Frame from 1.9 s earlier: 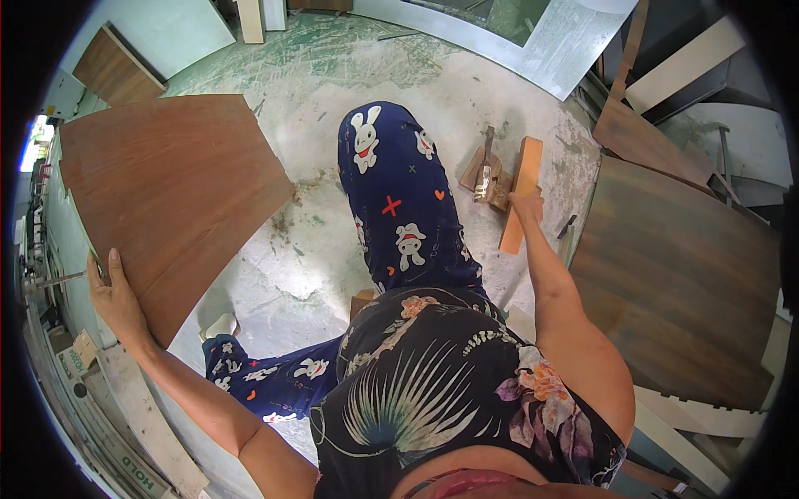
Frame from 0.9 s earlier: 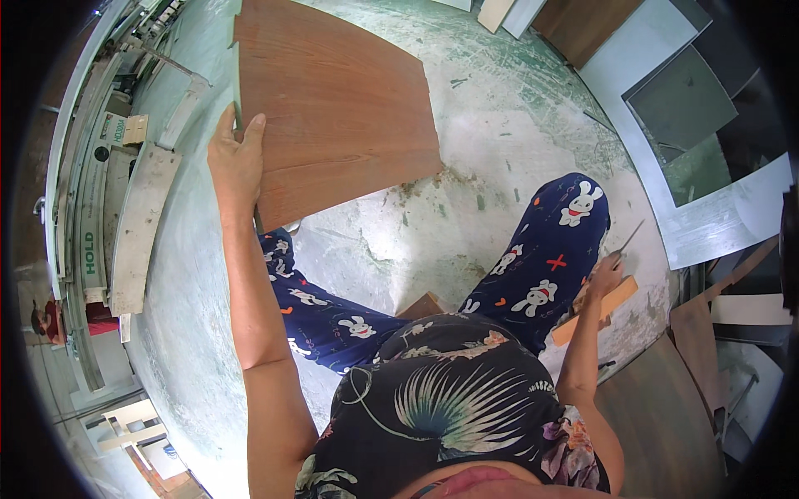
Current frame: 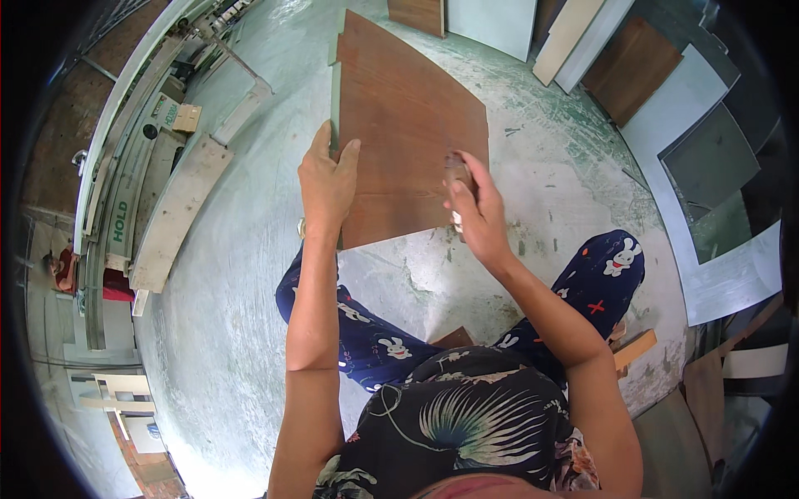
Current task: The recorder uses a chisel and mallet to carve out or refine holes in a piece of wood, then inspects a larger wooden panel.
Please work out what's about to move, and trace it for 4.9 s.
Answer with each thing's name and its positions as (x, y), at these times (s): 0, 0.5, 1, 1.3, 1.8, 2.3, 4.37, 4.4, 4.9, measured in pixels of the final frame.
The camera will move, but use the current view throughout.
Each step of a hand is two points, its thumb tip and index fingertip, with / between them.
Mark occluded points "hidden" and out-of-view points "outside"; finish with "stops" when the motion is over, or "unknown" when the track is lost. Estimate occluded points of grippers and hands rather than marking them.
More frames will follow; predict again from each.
brown slotted wooden panel: (406, 137) (402, 142) (418, 127) (427, 119) (448, 117) (454, 105) (685, 130) (689, 133) (695, 143)
wood-handled chisel: (456, 182) (440, 138) (696, 249) (614, 324) (617, 322) hidden hidden hidden hidden
left hand: (354, 141)/(333, 124) (358, 160)/(333, 140) (379, 115)/(346, 92) (391, 99)/(362, 75) (410, 96)/(387, 71) (439, 70)/(435, 59) outside outside/(603, 2) (640, 32)/(641, 36)
right hand: (460, 182)/(463, 155) (442, 164)/(454, 141) (679, 245)/(688, 239) (598, 333)/(609, 335) (611, 318)/(625, 323) (497, 218)/(526, 148) (769, 234)/(759, 222) (769, 238)/(759, 225) (760, 238)/(745, 229)

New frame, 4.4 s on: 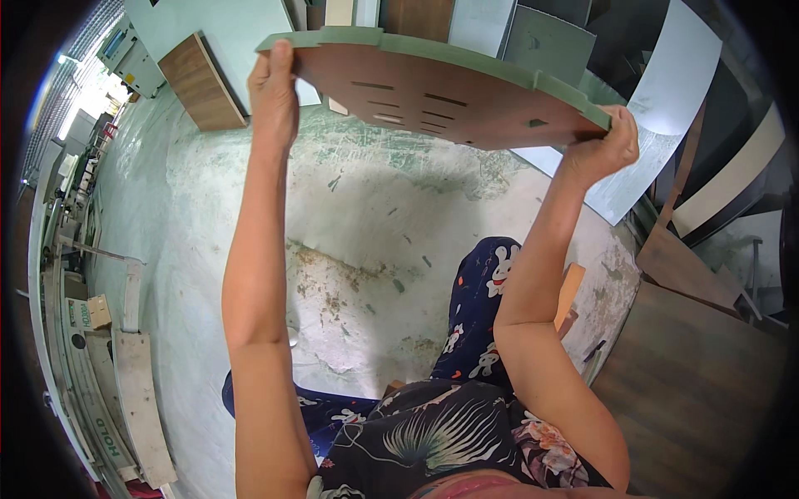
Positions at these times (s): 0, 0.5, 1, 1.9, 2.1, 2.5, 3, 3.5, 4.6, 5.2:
brown slotted wooden panel: (439, 97) (470, 92) (459, 74) (509, 60) (513, 62) (486, 130) stops
orange wooden mallet stick: (568, 294) (568, 294) (568, 294) (568, 294) (568, 294) (568, 294) (568, 294) (556, 309) stops
left hand: (276, 44)/(297, 41) (362, 31)/(376, 28) (384, 6)/(364, 19) (272, 201)/(262, 194) (288, 206)/(275, 197) (308, 227)/(291, 204) (305, 257)/(299, 224) (311, 277)/(305, 241) (299, 308)/(291, 273) (293, 305)/(285, 271)
right hand: (617, 112)/(595, 109) (610, 117)/(589, 122) (528, 73)/(536, 84) (568, 30)/(591, 36) (563, 41)/(591, 44) (544, 80)/(547, 80) (566, 290)/(572, 284) (525, 336)/(559, 326) (496, 329)/(526, 307) (536, 327)/(560, 312)

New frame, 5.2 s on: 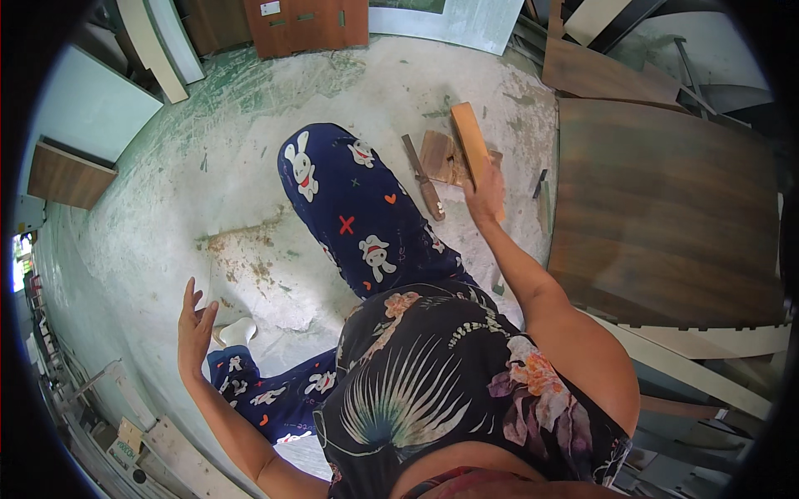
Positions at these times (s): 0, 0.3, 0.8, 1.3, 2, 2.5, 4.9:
small pale wood block with dark blade: (543, 200) (544, 196) (550, 186) (318, 4) (157, 289) (127, 263) (85, 330)
left hand: (213, 303)/(190, 277) (210, 304)/(190, 281) (216, 303)/(195, 286) (199, 274)/(182, 263) (143, 316)/(140, 306) (123, 297)/(126, 298) (109, 295)/(120, 288)
right hand: (465, 186)/(482, 160) (520, 192)/(536, 181) (538, 203)/(546, 201) (349, 14)/(353, 14) (175, 221)/(180, 213) (146, 224)/(156, 235) unknown

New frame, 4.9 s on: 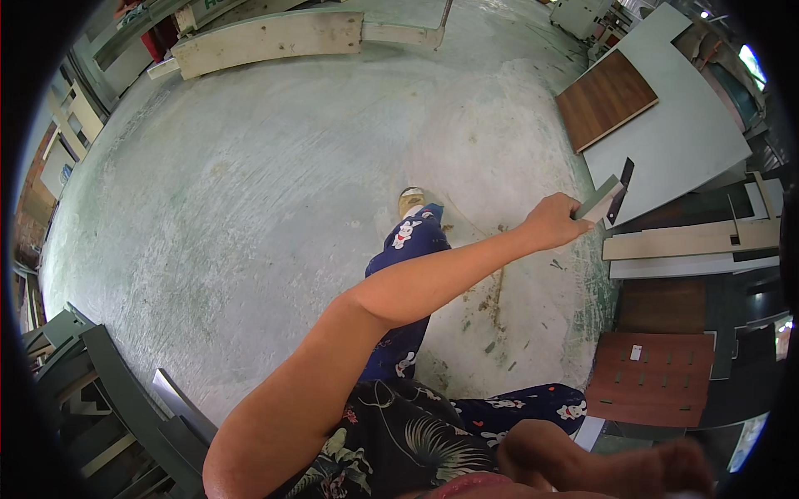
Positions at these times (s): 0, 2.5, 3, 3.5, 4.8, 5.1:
small pale wood block with dark blade: (602, 201) (592, 192) (586, 221) (592, 267) hidden (599, 455)
left hand: (588, 227)/(575, 225) (581, 217)/(570, 218) (593, 226)/(585, 224) (607, 256)/(602, 246) (484, 209)/(484, 191) (413, 228)/(419, 198)

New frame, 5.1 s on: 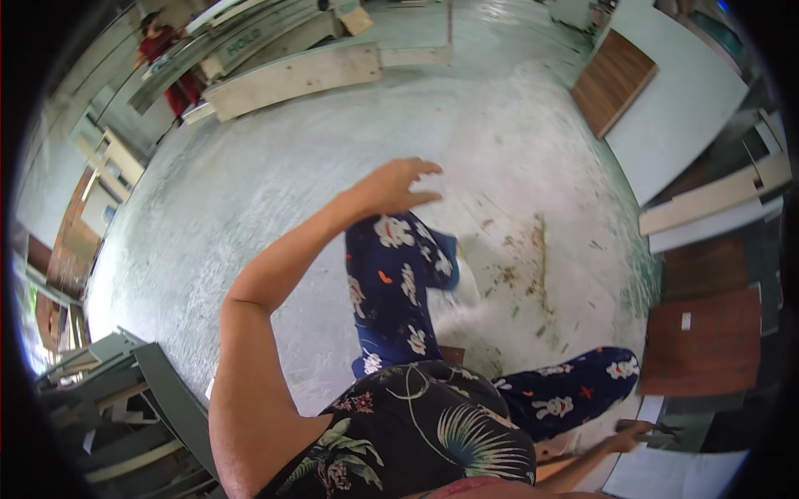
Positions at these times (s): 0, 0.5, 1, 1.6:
wood-handled chisel: (639, 429) (672, 278) (612, 267) (584, 278)
small pale wood block with dark blade: (659, 438) (705, 265) (627, 267) (599, 281)
left hand: (435, 200)/(438, 174) (447, 227)/(457, 201) (431, 254)/(458, 227) (443, 239)/(483, 223)
right hand: (642, 422)/(635, 433) (679, 281)/(683, 275) (613, 283)/(605, 283) (580, 290)/(577, 289)

